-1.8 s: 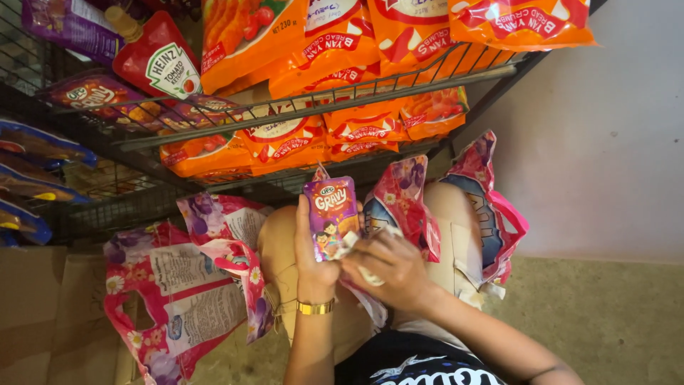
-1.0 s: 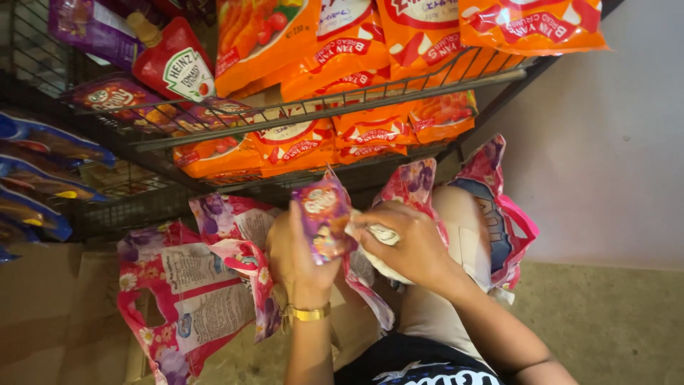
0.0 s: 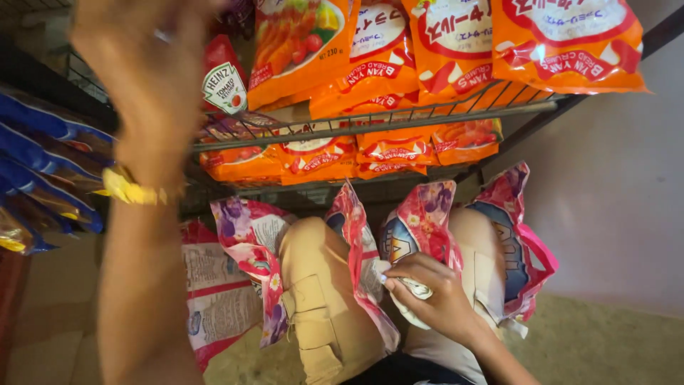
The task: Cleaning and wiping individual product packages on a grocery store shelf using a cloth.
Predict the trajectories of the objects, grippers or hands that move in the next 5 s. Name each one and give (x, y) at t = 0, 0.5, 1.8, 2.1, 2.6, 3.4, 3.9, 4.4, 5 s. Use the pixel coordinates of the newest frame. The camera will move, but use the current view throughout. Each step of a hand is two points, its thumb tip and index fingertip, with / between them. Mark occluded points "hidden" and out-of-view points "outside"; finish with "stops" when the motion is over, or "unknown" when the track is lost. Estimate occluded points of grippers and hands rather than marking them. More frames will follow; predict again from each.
white cloth: (408, 291) (398, 299) (401, 299) (400, 302) (399, 302) (398, 303) (375, 290) (429, 241) (410, 251)
purple gravy pouch: (175, 57) (175, 57) (167, 40) hidden hidden (78, 49) (330, 234) (373, 232) (398, 237)
right hand: (389, 285)/(389, 275) (379, 297)/(379, 284) (384, 300)/(383, 287) (382, 300)/(381, 285) (383, 301)/(381, 286) (382, 301)/(380, 289) (368, 255)/(358, 226) (411, 240)/(417, 219) (384, 260)/(384, 248)

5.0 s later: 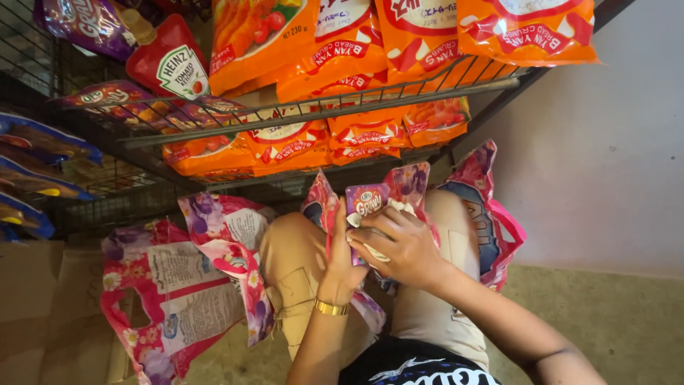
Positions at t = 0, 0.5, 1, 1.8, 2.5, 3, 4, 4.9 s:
white cloth: (379, 230) (387, 225) (395, 223) (391, 254) (392, 261) (388, 237) (390, 219) (379, 240)
purple gravy pouch: (367, 217) (374, 251) (377, 242) (357, 233) (350, 232) (353, 236) (375, 251) (365, 241)
left hand: (339, 203)/(371, 202) (355, 222)/(388, 228) (355, 222)/(385, 224) (328, 216)/(360, 196) (318, 216)/(359, 203) (326, 222)/(358, 215) (354, 234)/(377, 221) (345, 238)/(372, 241)
right hand: (355, 242)/(354, 230) (369, 220)/(371, 209) (383, 208)/(386, 199) (375, 242)/(377, 232) (377, 254)/(377, 245) (375, 230)/(378, 220) (378, 226)/(383, 217) (367, 247)/(373, 235)

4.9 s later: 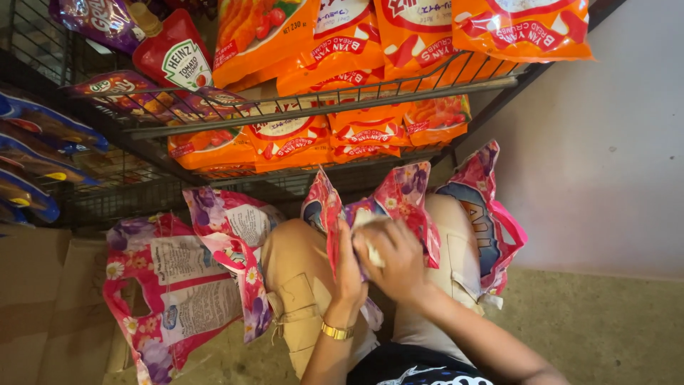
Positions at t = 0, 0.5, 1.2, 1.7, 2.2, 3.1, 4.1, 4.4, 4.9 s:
white cloth: (370, 235) (379, 204) (388, 244) (375, 241) (372, 216) (377, 209) (383, 221) (362, 251) (371, 232)
purple gravy pouch: (358, 237) (364, 238) (340, 217) (353, 220) (361, 236) (358, 233) (355, 230) (349, 214) (360, 210)
left hand: (338, 234)/(365, 237) (346, 221)/(363, 213) (305, 208)/(333, 196) (328, 204)/(352, 181) (333, 206)/(364, 187) (328, 207)/(350, 187) (318, 204)/(362, 192) (315, 195)/(357, 181) (330, 197)/(362, 178)
right hand: (358, 242)/(364, 230) (370, 201)/(376, 196) (372, 223)/(378, 209) (356, 239)/(367, 220) (357, 214)/(359, 205) (362, 196)/(367, 190) (368, 210)/(371, 204) (347, 247)/(349, 235) (357, 228)/(358, 217)

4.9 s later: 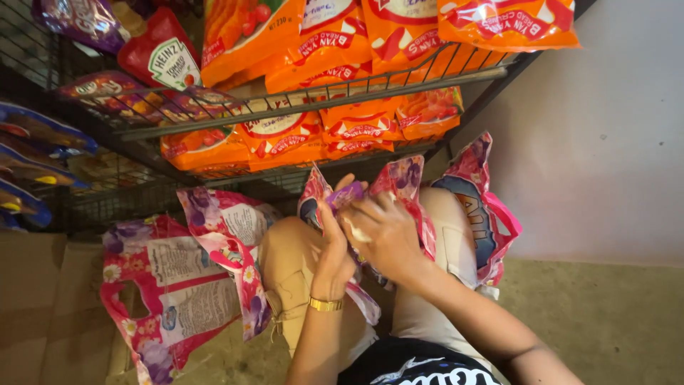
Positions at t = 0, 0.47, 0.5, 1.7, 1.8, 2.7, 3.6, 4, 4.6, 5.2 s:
white cloth: (358, 230) (371, 249) (369, 253) (366, 265) (364, 236) (364, 206) (353, 224) (359, 208) (349, 236) (403, 184)
purple gravy pouch: (347, 209) (322, 214) (323, 214) (328, 217) (330, 219) (358, 241) (355, 244) (361, 246) (354, 218) (364, 232)
left hand: (316, 197)/(349, 176) (275, 198)/(307, 167) (277, 197)/(310, 167) (283, 195)/(327, 175) (292, 196)/(337, 178) (328, 208)/(352, 193) (336, 218)/(366, 209) (339, 216)/(360, 207) (328, 212)/(354, 207) (340, 216)/(356, 211)
right hand: (344, 227)/(344, 216) (353, 236)/(356, 229) (350, 242)/(352, 234) (347, 256)/(352, 243) (346, 241)/(355, 223) (351, 212)/(357, 201) (342, 237)/(345, 222) (346, 221)/(347, 208) (337, 246)/(336, 234) (388, 178)/(405, 156)

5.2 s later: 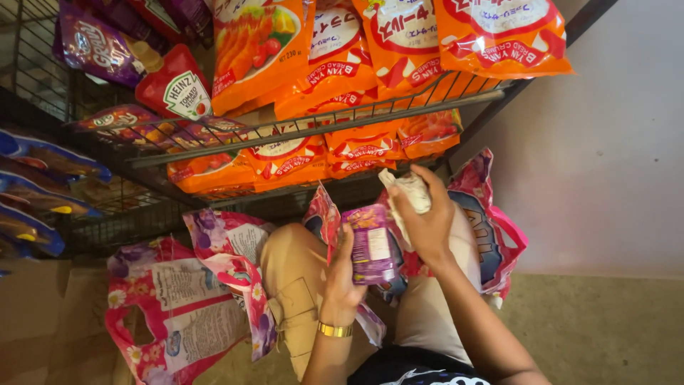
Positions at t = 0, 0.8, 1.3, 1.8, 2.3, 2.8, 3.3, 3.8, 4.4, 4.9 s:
white cloth: (407, 199) (356, 252) (367, 231) (373, 217) (376, 222) (386, 235) (388, 232) (376, 248) (389, 275) (392, 252)
purple gravy pouch: (370, 245) (365, 228) (365, 251) (369, 251) (361, 247) (350, 244) (364, 253) (369, 264) (347, 236) (222, 110)
left hand: (346, 229)/(362, 225) (341, 225)/(366, 210) (352, 229)/(367, 224) (348, 229)/(363, 225) (345, 227)/(361, 220) (325, 223)/(351, 206) (347, 237)/(365, 230) (352, 240)/(367, 235) (349, 236)/(350, 218) (164, 141)/(177, 110)
right hand: (393, 193)/(409, 172) (344, 257)/(345, 239) (361, 239)/(356, 231) (361, 227)/(361, 216) (362, 224)/(365, 208) (369, 236)/(374, 225) (373, 226)/(376, 216) (365, 239)/(366, 226) (368, 261)/(360, 239) (381, 239)/(376, 224)

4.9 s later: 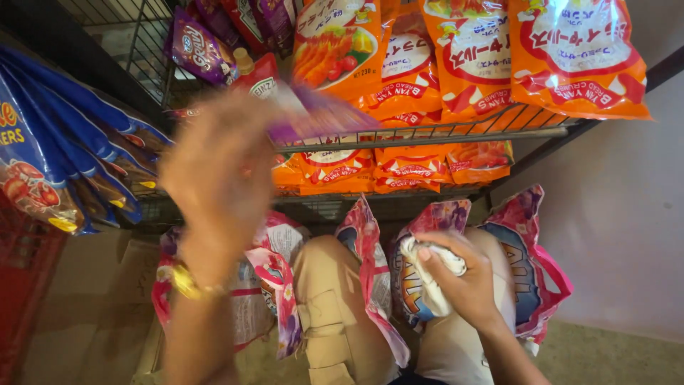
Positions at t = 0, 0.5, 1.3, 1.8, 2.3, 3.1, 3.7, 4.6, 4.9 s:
white cloth: (433, 269) (422, 295) (425, 293) (425, 295) (426, 297) (399, 312) (420, 246) (388, 260) (387, 262)
red Heinz ketchup pouch: (256, 77) (256, 77) (256, 77) (256, 77) (251, 91) (347, 251) (366, 242) (384, 263) (384, 264)
left hand: (253, 134)/(275, 108) outside (178, 35)/(172, 23) (195, 16)/(177, 2) (255, 84)/(230, 80) (340, 237)/(338, 234) (324, 224)/(379, 217) (358, 240)/(389, 239) (359, 235)/(391, 228)
right hand: (423, 255)/(419, 239) (406, 284)/(403, 272) (408, 283)/(407, 271) (408, 284)/(405, 272) (408, 286)/(405, 274) (390, 287)/(374, 266) (413, 238)/(416, 217) (375, 255)/(379, 240) (377, 260)/(378, 250)

